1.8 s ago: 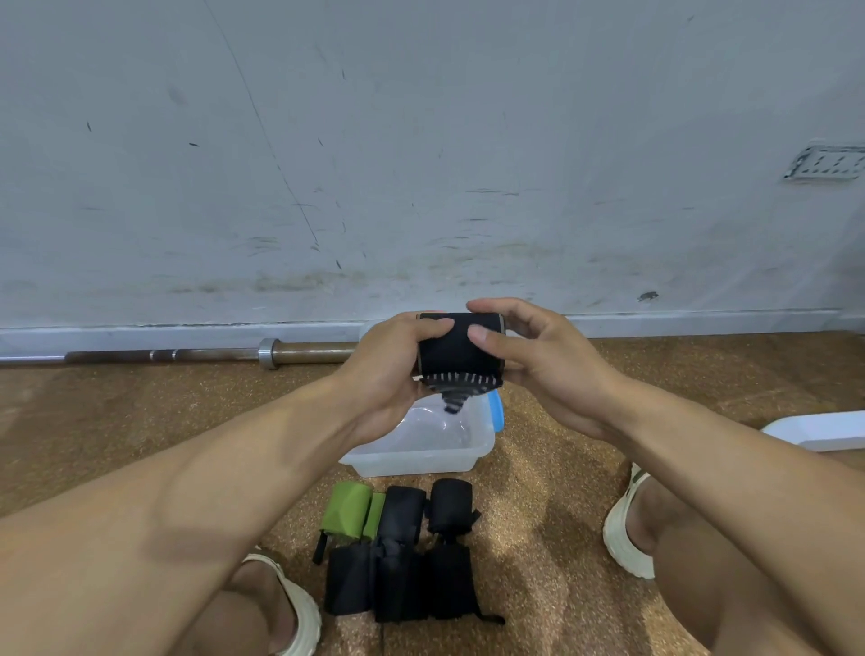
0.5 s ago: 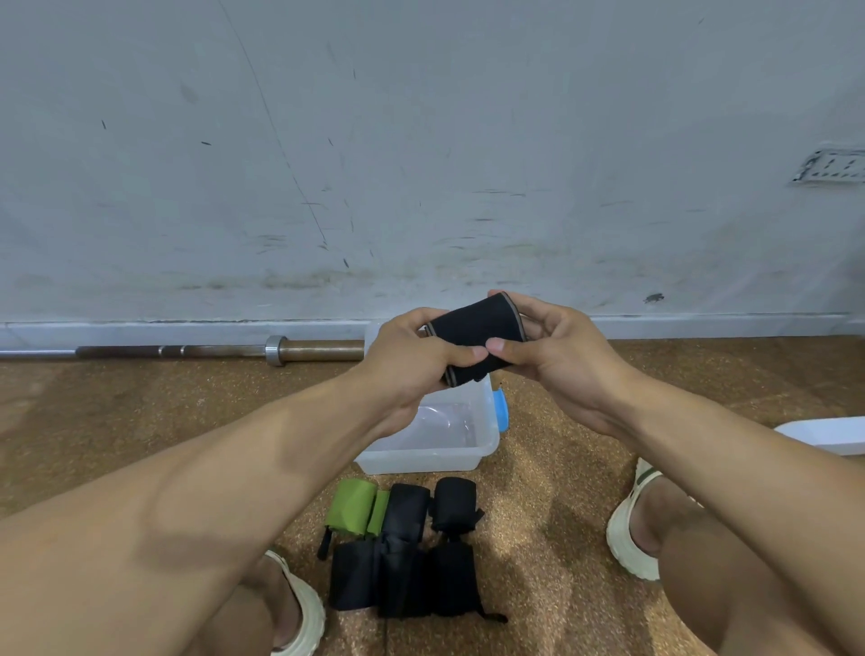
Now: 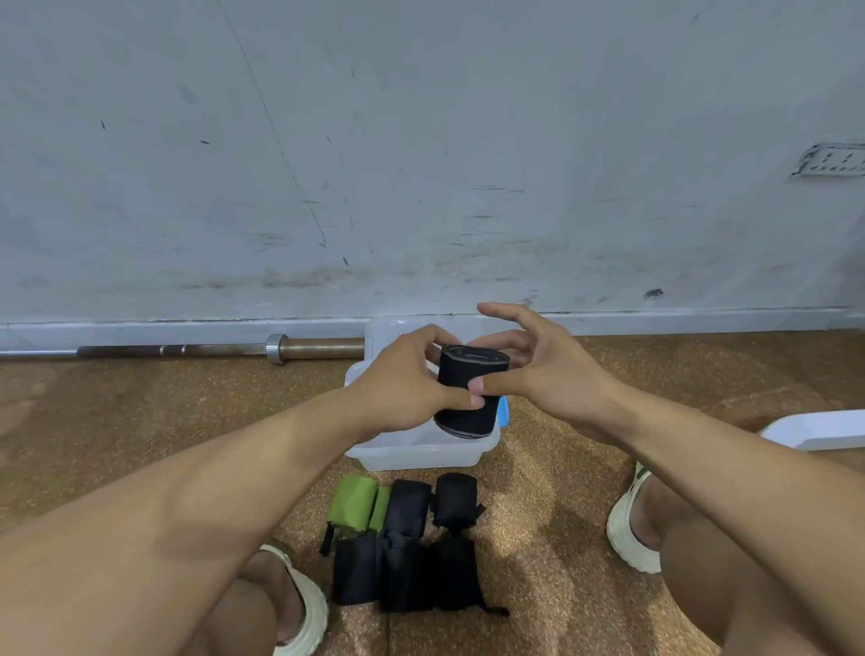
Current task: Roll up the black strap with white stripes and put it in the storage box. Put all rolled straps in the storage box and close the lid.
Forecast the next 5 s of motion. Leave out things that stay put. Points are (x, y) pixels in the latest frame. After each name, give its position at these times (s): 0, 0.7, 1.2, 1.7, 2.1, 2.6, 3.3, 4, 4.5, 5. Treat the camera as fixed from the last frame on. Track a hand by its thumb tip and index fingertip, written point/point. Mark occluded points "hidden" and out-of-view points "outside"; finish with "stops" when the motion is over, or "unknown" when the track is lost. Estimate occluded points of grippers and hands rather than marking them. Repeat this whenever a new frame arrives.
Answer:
black strap with white stripes: (470, 390) (462, 379) (448, 371) (418, 389) (392, 395) (377, 414) stops
rolled black strap: (456, 499) (456, 499) (456, 499) (456, 499) (456, 499) (456, 499) (456, 499) (452, 500) (453, 500) (436, 486)
left hand: (480, 403)/(463, 354) (466, 370)/(441, 361) (449, 354)/(423, 340) (369, 381)/(353, 358) (364, 393)/(362, 362) (347, 455)/(344, 437) (384, 450)/(381, 431) (417, 453)/(412, 409) (419, 450)/(416, 410) (392, 439)/(397, 402)
right hand: (474, 388)/(479, 308) (464, 393)/(465, 325) (453, 385)/(451, 315) (427, 397)/(431, 344) (392, 406)/(407, 383) (379, 416)/(391, 416) (399, 392)/(405, 380) (455, 485)/(474, 482) (440, 503)/(456, 496) (444, 502)/(438, 470)

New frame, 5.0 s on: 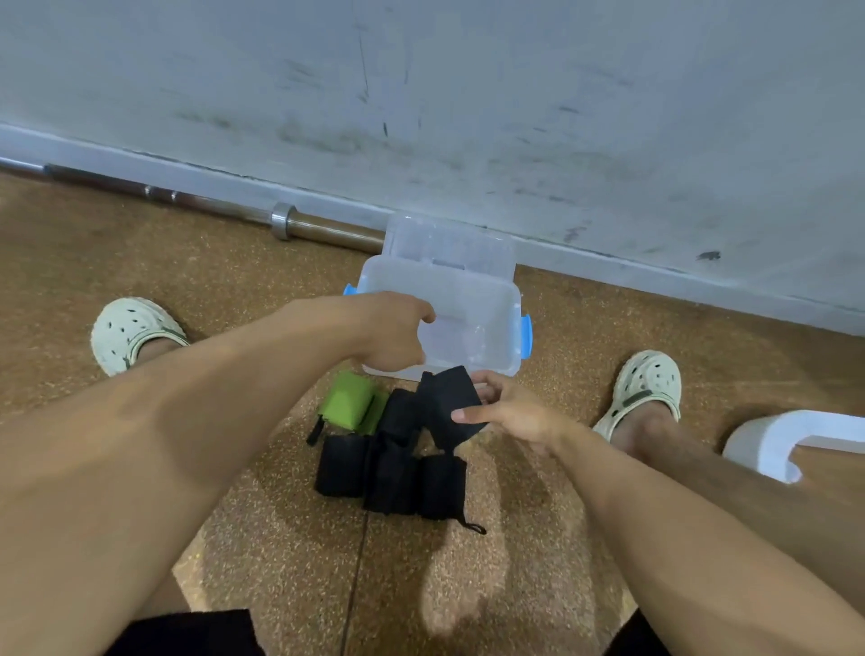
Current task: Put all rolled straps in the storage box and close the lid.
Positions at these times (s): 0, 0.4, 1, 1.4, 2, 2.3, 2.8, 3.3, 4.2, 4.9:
rolled black strap: (450, 404) (436, 319) (425, 328) stops
rolled black strap: (442, 486) (442, 486) (442, 486) (442, 486) (442, 486) (442, 486) (447, 475) (473, 305) (459, 332) (460, 325)
left hand: (423, 345)/(431, 305) (405, 320)/(419, 281) (391, 360)/(395, 344) (395, 361)/(399, 345) (424, 413)/(433, 365) (429, 423)/(438, 379) (439, 412)/(444, 365) (409, 397)/(418, 369) (431, 401)/(430, 383) (383, 375)/(377, 344)
right hand: (456, 422)/(454, 389) (429, 323)/(457, 299) (417, 325)/(435, 332) (430, 308)/(446, 319) (452, 382)/(459, 398) (434, 488)/(464, 461) (434, 483)/(452, 465) (463, 310)/(474, 292) (461, 320)/(471, 332) (416, 354)/(403, 358)

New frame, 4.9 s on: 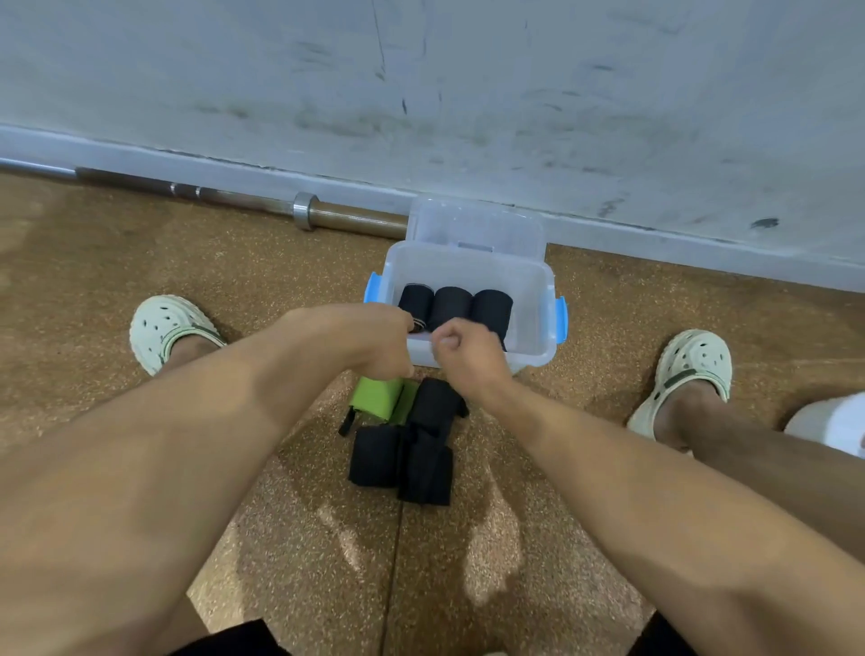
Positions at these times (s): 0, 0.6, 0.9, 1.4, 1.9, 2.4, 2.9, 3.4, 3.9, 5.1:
rolled black strap: (435, 407) (433, 407) (434, 404) (429, 377) (440, 303) (414, 324) (419, 326) (426, 332) stops
rolled green strap: (381, 398) (381, 398) (381, 398) (381, 398) (381, 398) (381, 398) (381, 398) (381, 398) (377, 392) (387, 314)
left hand: (414, 367)/(406, 334) (401, 363)/(390, 329) (394, 370)/(385, 338) (403, 355)/(394, 316) (415, 352)/(406, 314) (412, 344)/(403, 300) (428, 351)/(414, 321) (419, 351)/(408, 318) (375, 355)/(371, 324) (365, 291)/(349, 263)
right hand: (446, 343)/(432, 347) (413, 402)/(446, 404) (415, 403)/(452, 404) (416, 399)/(440, 355) (426, 326)/(454, 285) (402, 329)/(430, 334) (426, 336)/(415, 329) (443, 299)/(426, 300) (397, 407)/(417, 418) (381, 339)/(404, 301)

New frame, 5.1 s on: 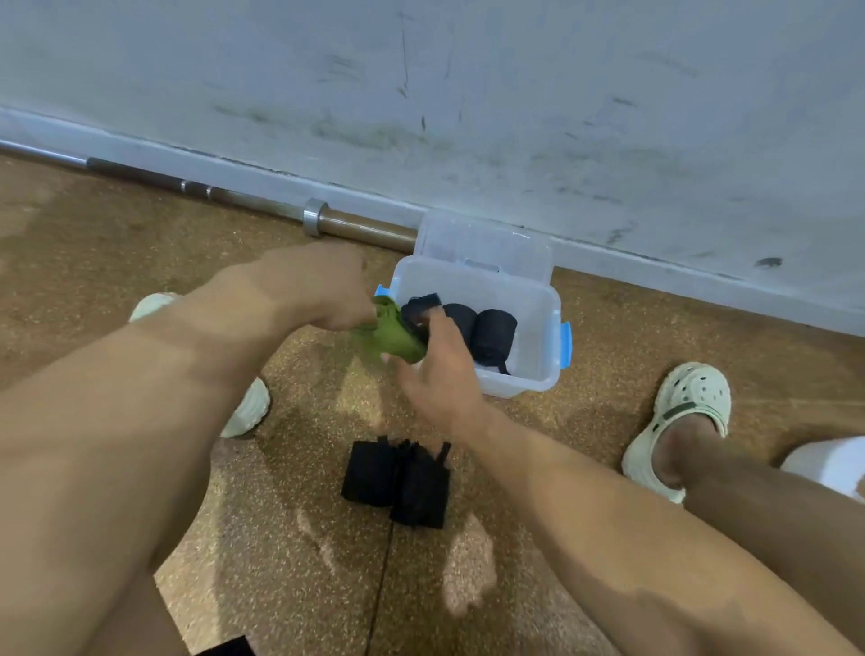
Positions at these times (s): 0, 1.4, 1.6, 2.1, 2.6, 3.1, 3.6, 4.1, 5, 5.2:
rolled green strap: (395, 331) (468, 358) stops
rolled black strap: (422, 490) (422, 490) (422, 490) (419, 489) (422, 494) (434, 401) (467, 322) (438, 314) stops
left hand: (375, 307)/(360, 277) (444, 368)/(434, 334) (439, 375)/(433, 341) (446, 382)/(440, 351) (452, 381)/(442, 344) (409, 349)/(407, 322) (406, 360)/(406, 332) (408, 370)/(407, 348) (410, 402)/(408, 367) (417, 388)/(415, 354)
right hand: (385, 355)/(411, 318) (530, 304)/(515, 301) (511, 338)/(502, 341) (412, 493)/(450, 450) (403, 500)/(426, 485) (431, 415)/(433, 382) (457, 312)/(474, 314) (431, 302)/(449, 318) (393, 478)/(412, 432) (374, 471)/(427, 444)

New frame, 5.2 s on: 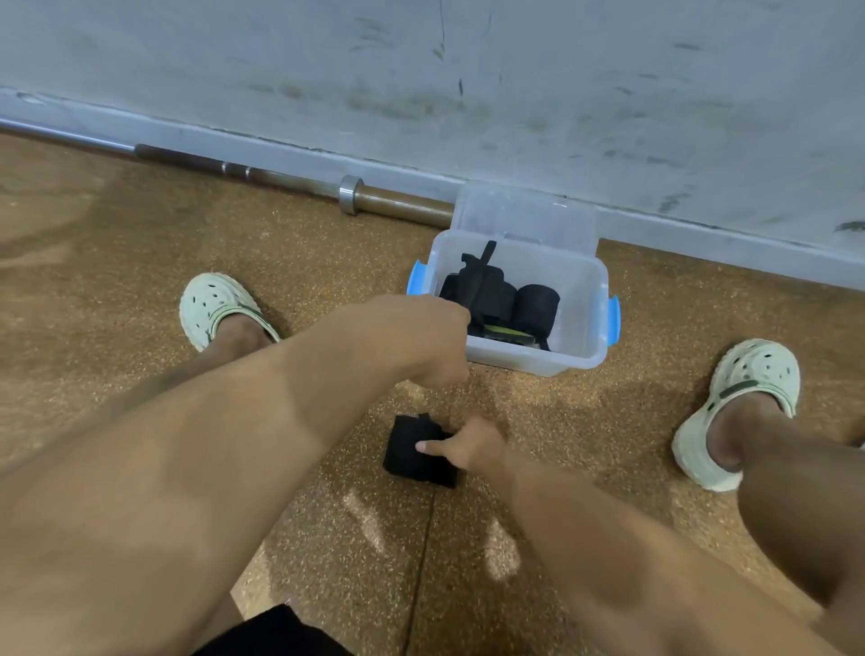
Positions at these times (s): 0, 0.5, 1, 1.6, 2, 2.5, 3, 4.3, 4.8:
rolled black strap: (416, 450) (397, 442) (408, 442) (556, 276) (529, 286) (530, 294) (530, 294) (530, 294) hidden
clear lid with blue handle: (526, 218) (526, 218) (526, 218) (526, 218) (526, 218) (526, 218) (526, 218) (528, 210) (511, 272)
left hand: (462, 363)/(458, 328) (453, 361)/(450, 328) (461, 355)/(454, 320) (464, 347)/(451, 308) (484, 344)/(472, 310) (480, 347)/(474, 317) (495, 328)/(496, 298) (478, 309)/(465, 288) (457, 249)/(425, 233)
right hand: (415, 446)/(466, 421) (397, 428)/(398, 412) (401, 452)/(407, 418) (523, 288)/(548, 265) (514, 292)/(537, 264) (514, 276)/(510, 241) (500, 261)/(492, 245) (624, 205)/(627, 199) (597, 292)/(587, 270)

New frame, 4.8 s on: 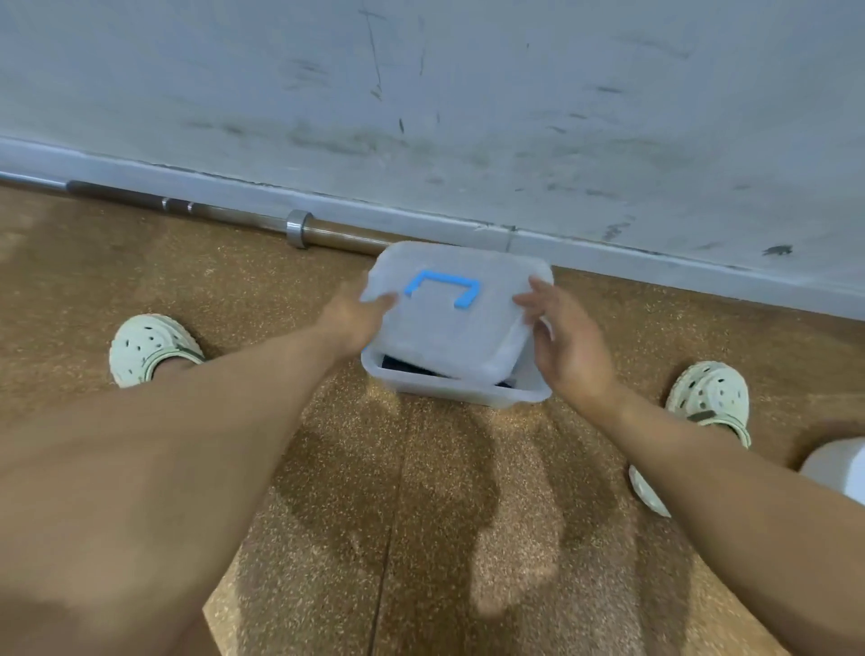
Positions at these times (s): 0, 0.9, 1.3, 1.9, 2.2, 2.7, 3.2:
clear lid with blue handle: (454, 308) (460, 328) (461, 329) (460, 330) (461, 329) (469, 292) (474, 285)
clear storage box with blue latches: (457, 363) (457, 363) (457, 363) (463, 351) (463, 348) (468, 312) (471, 309)
left hand: (395, 289)/(365, 271) (387, 364)/(361, 324) (377, 358)/(336, 314) (372, 343)/(359, 324) (372, 338)/(364, 316) (398, 316)/(383, 287) (409, 267)/(373, 247)
right hand: (538, 327)/(526, 306) (546, 345)/(559, 321) (536, 348)/(571, 342) (541, 347)/(555, 339) (548, 354)/(546, 340) (551, 314)/(561, 296) (562, 272)/(590, 260)

